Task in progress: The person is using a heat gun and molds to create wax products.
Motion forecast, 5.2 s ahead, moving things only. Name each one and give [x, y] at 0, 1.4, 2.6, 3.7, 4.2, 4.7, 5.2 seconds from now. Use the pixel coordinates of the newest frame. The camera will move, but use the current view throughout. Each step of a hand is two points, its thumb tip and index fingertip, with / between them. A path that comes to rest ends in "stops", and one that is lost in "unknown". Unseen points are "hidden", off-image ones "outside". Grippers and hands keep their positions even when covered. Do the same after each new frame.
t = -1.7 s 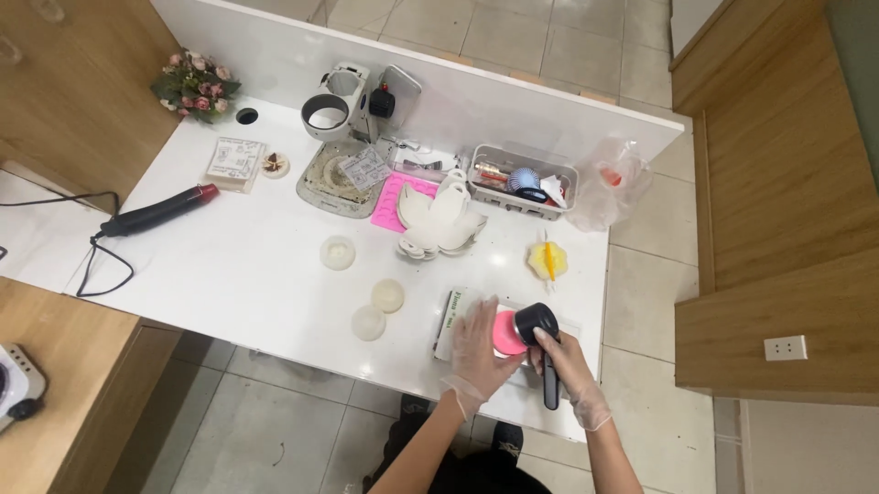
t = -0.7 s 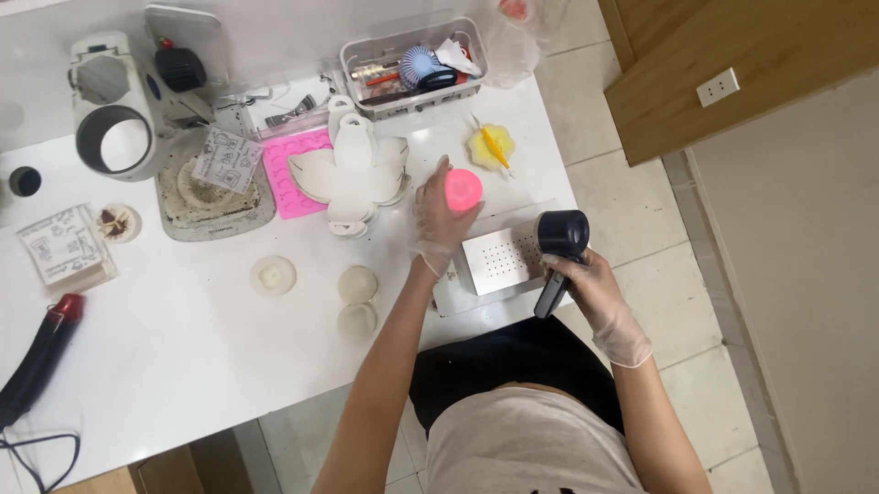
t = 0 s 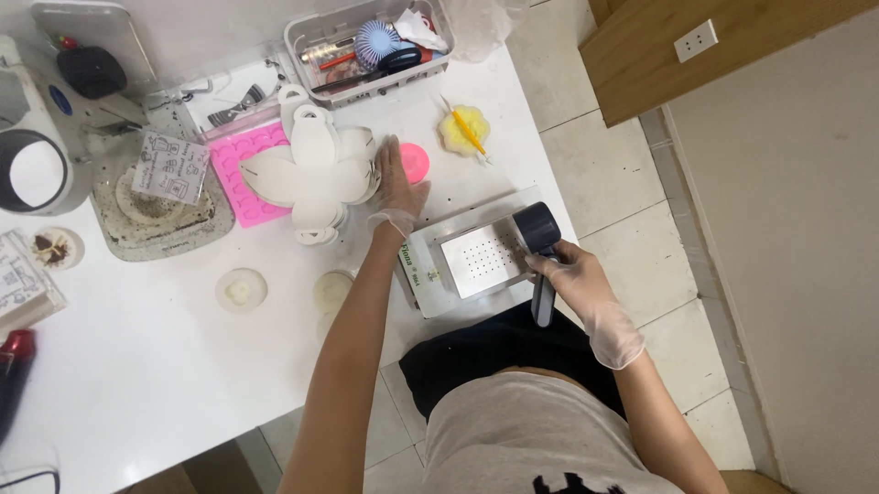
round pink silicone mold: [409, 162] [389, 170] stops
black handheld fan: [543, 255] [516, 256] stops
translucent mold with yellow wax: [464, 130] [464, 130] [450, 131] [247, 321] [260, 263] [572, 246] [613, 236]
yellow stick tool: [467, 130] [467, 130] [471, 107] [230, 101] [223, 118] stops
left hand: [427, 186]/[390, 139] [455, 159]/[413, 102] [459, 160]/[426, 110] [345, 319]/[260, 291] [368, 258]/[257, 198] [539, 206]/[461, 117] [521, 184]/[505, 122]
right hand: [532, 260]/[535, 251] [544, 213]/[550, 201] [495, 143]/[488, 134] [257, 89]/[256, 83] [353, 170]/[341, 191] [571, 141]/[489, 148] [585, 129]/[509, 144]

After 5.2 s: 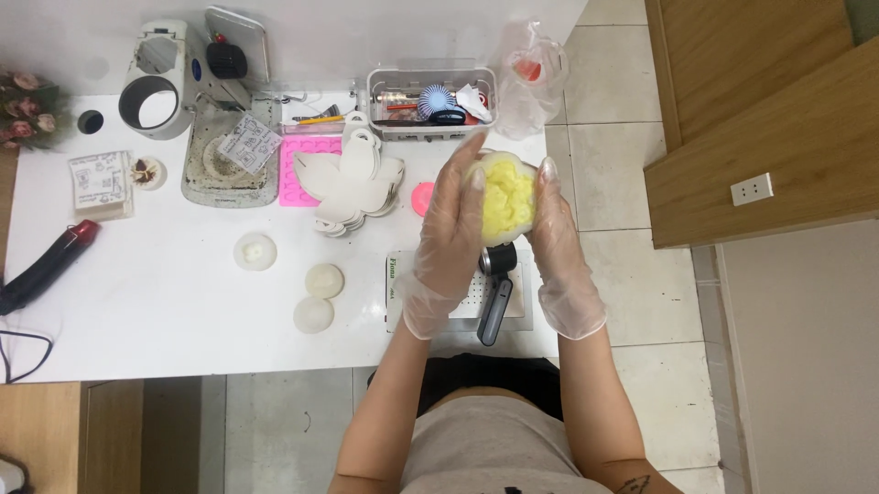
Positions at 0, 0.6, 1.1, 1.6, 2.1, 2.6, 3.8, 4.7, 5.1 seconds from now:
translucent mold with yellow wax: [501, 198] [487, 192] [485, 194] [499, 198] [502, 200] [501, 203] [488, 188] [482, 206] [480, 207]
left hand: [480, 180]/[483, 138] [511, 195]/[486, 162] [507, 194]/[487, 166] [472, 183]/[491, 164] [464, 180]/[485, 162] [456, 184]/[483, 170] [450, 177]/[469, 168] [437, 160]/[470, 177] [435, 161]/[468, 173]
right hand: [554, 168]/[501, 172] [543, 160]/[501, 174] [540, 163]/[499, 173] [550, 161]/[509, 171] [553, 163]/[514, 171] [562, 165]/[513, 180] [531, 164]/[500, 164] [528, 168]/[484, 192] [531, 169]/[486, 179]

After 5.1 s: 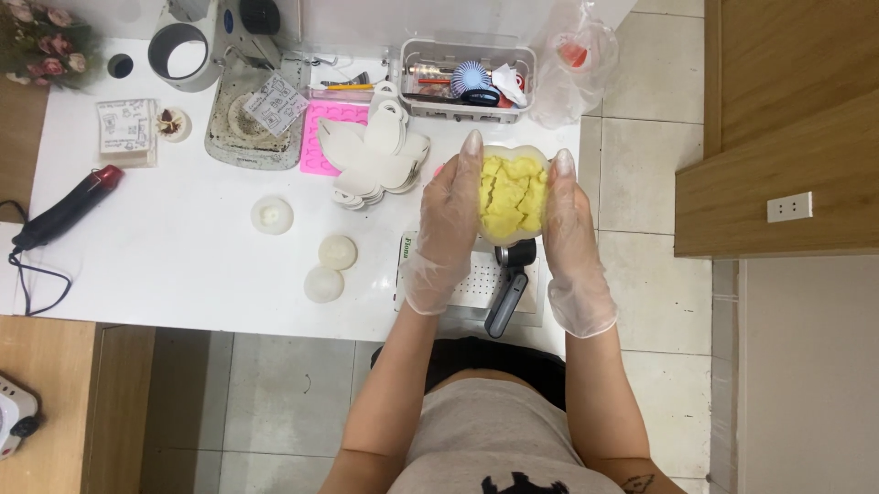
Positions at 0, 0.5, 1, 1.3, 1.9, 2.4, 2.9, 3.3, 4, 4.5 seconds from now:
black handheld fan: [511, 281] [511, 281] [511, 281] [511, 281] [511, 281] [511, 281] [543, 266] [570, 243] [564, 194] [532, 157]
translucent mold with yellow wax: [511, 195] [491, 200] [425, 210] [366, 231] [274, 286] [258, 278] [280, 268] [282, 271] [272, 267] [272, 267]
left hand: [471, 142]/[502, 158] [449, 147]/[488, 170] [393, 162]/[433, 175] [346, 202]/[373, 188] [336, 301]/[256, 253] [311, 293]/[253, 275] [314, 281]/[254, 270] [315, 285]/[245, 270] [310, 301]/[234, 295] [319, 339]/[243, 349]
right hand: [571, 160]/[519, 167] [547, 160]/[498, 175] [482, 172]/[443, 180] [414, 194]/[399, 197] [321, 259]/[339, 254] [480, 283]/[543, 270] [535, 268]/[553, 267] [565, 245]/[576, 242] [559, 197]/[572, 197] [528, 166]/[548, 159]

